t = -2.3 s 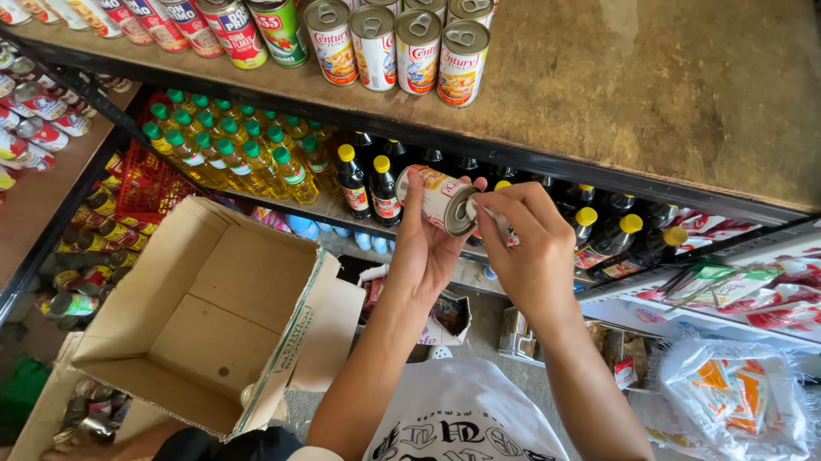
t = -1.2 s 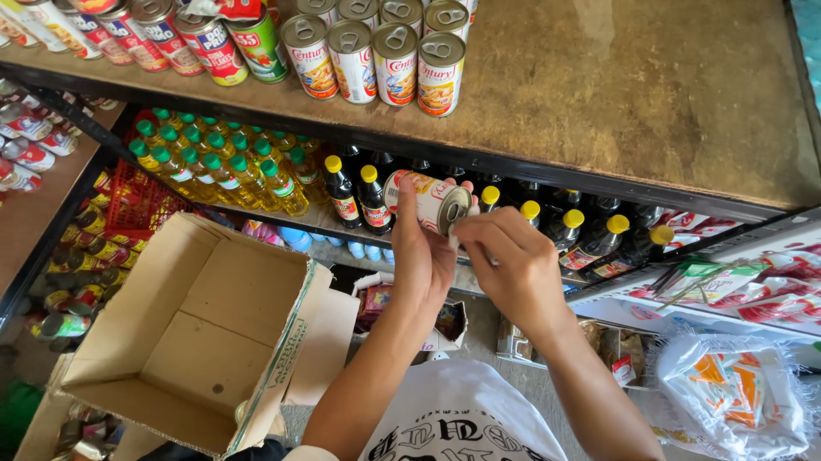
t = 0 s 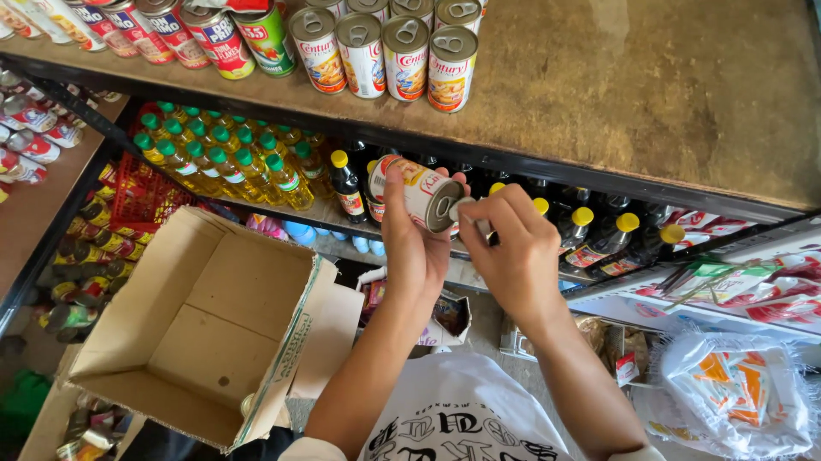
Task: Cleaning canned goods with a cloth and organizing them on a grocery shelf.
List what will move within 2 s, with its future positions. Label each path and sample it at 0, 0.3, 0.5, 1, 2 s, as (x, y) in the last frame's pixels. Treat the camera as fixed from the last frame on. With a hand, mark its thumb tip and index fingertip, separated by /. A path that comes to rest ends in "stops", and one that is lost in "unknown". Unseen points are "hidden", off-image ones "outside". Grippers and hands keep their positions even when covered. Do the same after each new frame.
small white cloth: (467, 213) (466, 208) (465, 211) (447, 215) (451, 224)
left hand: (394, 171)/(422, 168) (402, 176)/(426, 169) (404, 176)/(429, 172) (394, 173)/(418, 173) (382, 178)/(406, 174)
right hand: (468, 205)/(465, 215) (463, 202)/(462, 208) (466, 197)/(461, 212) (450, 206)/(447, 215) (446, 219)/(445, 227)

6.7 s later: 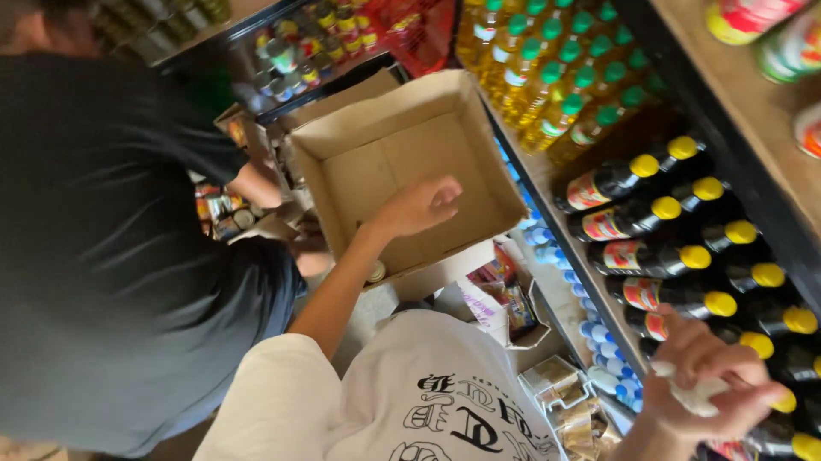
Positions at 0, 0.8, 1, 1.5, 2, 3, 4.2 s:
Century tuna can: (375, 271) (393, 213) (398, 199) (612, 228) (726, 368) outside outside
small white cloth: (693, 389) (566, 294) (575, 284) (645, 277) (698, 374) outside outside
left hand: (451, 213)/(455, 201) (382, 258)/(378, 245) (412, 215)/(392, 196) (593, 211)/(597, 187) (687, 308)/(701, 308) (761, 418)/(761, 390) (785, 445)/(775, 420)
right hand: (779, 401)/(693, 386) (596, 270)/(571, 289) (602, 277)/(581, 272) (640, 282)/(661, 281) (709, 397)/(692, 377) outside outside

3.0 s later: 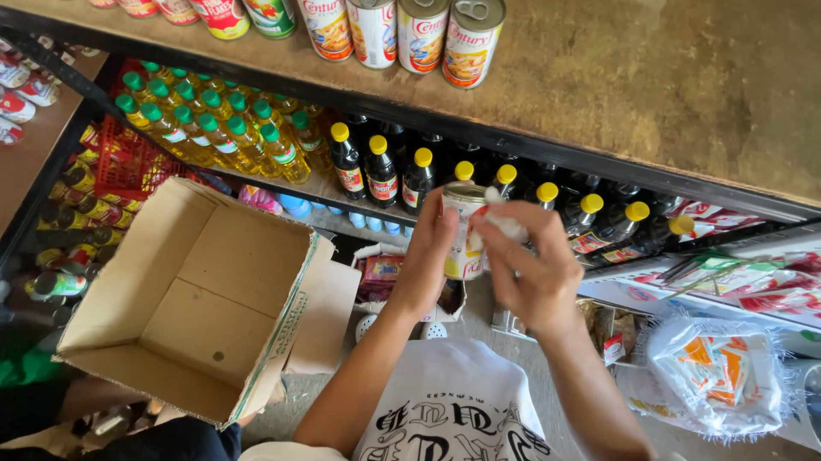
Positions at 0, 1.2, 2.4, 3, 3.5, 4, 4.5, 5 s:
Century tuna can: (463, 230) (508, 231) (508, 191) (517, 219) (515, 223) (513, 208) (491, 189) (500, 185)
small white cloth: (498, 220) (537, 204) (494, 234) (542, 187) (538, 170) (513, 192) (478, 235) (478, 228)
left hand: (454, 210)/(468, 189) (485, 210)/(494, 198) (482, 180)/(496, 162) (490, 189)/(511, 179) (494, 196)/(503, 172) (480, 191)/(489, 177) (459, 181)/(479, 172) (455, 175)/(484, 168)
right hand: (488, 243)/(474, 233) (535, 256)/(510, 246) (503, 255)/(485, 252) (525, 237)/(514, 221) (512, 239)/(518, 197) (487, 271)/(495, 220) (471, 298)/(477, 252) (475, 288)/(477, 246)

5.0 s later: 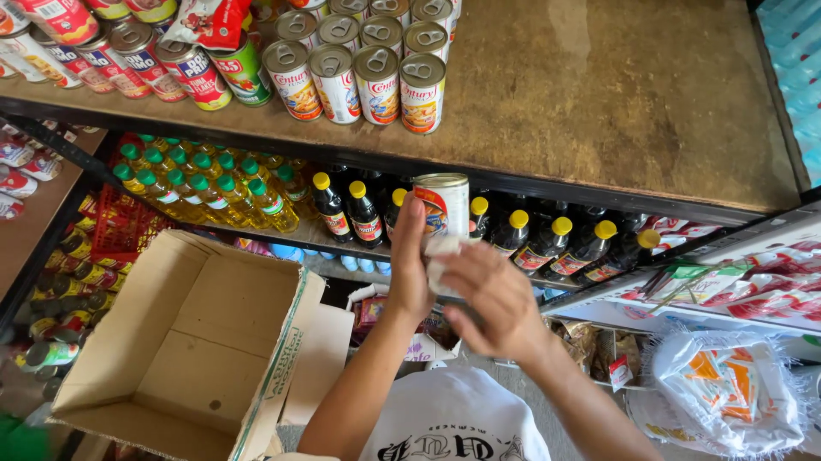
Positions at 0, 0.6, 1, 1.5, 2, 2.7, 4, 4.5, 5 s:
Century tuna can: (443, 214) (451, 232) (440, 234) (437, 221) (428, 225) (439, 230) (433, 228) (428, 223) (420, 225)
small white cloth: (441, 255) (464, 204) (457, 207) (440, 244) (434, 267) (445, 233) (455, 226) (439, 258) (443, 261)
left hand: (415, 209)/(445, 200) (429, 211)/(458, 199) (421, 207)/(453, 201) (403, 204)/(444, 203) (415, 215)/(422, 203) (406, 207)/(443, 202) (411, 213)/(443, 196) (398, 210)/(451, 198) (400, 209)/(419, 190)
right hand: (443, 311)/(443, 272) (448, 283)/(452, 234) (441, 294)/(443, 241) (429, 313)/(435, 264) (426, 337)/(432, 281) (427, 317)/(433, 254) (441, 329)/(440, 255) (429, 339)/(430, 275) (434, 346)/(434, 281)

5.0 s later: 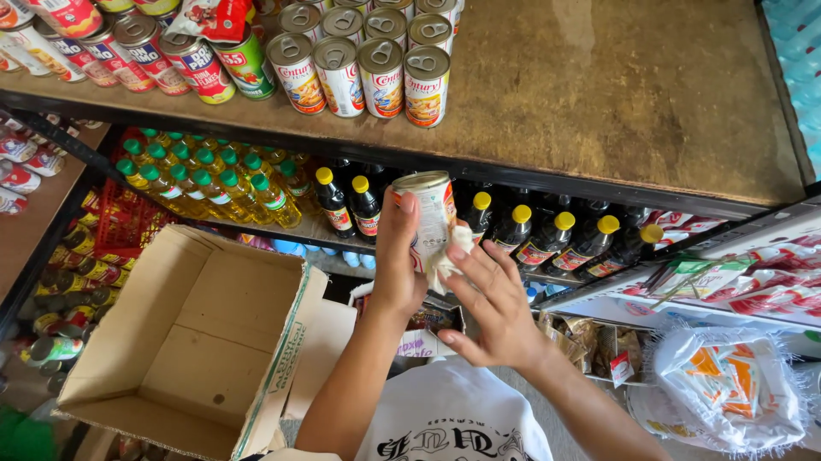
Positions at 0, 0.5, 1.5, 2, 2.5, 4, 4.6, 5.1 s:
Century tuna can: (427, 218) (422, 216) (459, 250) (443, 248) (441, 247) (452, 245) (441, 234) (414, 219)
small white cloth: (450, 254) (446, 259) (484, 238) (467, 244) (460, 243) (467, 248) (455, 256) (491, 206)
left hand: (407, 202)/(426, 183) (406, 210)/(429, 183) (490, 262)/(478, 216) (470, 247)/(460, 217) (469, 242)/(458, 214) (473, 236)/(465, 213) (467, 231)/(455, 205) (456, 225)/(423, 191)
right hand: (441, 338)/(441, 273) (440, 337)/(439, 274) (491, 252)/(482, 242) (476, 252)/(462, 255) (475, 244)/(459, 245) (477, 248)/(468, 251) (466, 248)/(456, 252) (498, 208)/(496, 207)

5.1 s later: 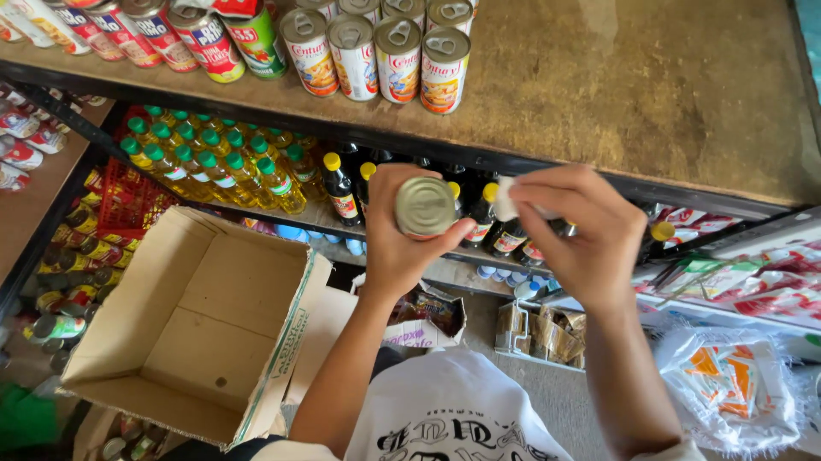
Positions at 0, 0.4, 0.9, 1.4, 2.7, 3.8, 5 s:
small white cloth: (507, 200) (488, 230) (467, 208) (434, 227) (442, 213) (459, 212) (485, 209)
left hand: (467, 217)/(436, 181) (395, 171)/(426, 172) (413, 185)/(413, 177) (397, 180)/(408, 186) (405, 187)/(407, 184) (403, 182)/(405, 181) (422, 181)/(424, 184)
right hand: (514, 202)/(512, 201) (489, 226)/(488, 220) (474, 209)/(465, 213) (443, 234)/(435, 237) (462, 203)/(454, 204) (463, 213)/(457, 216) (479, 195)/(472, 196)

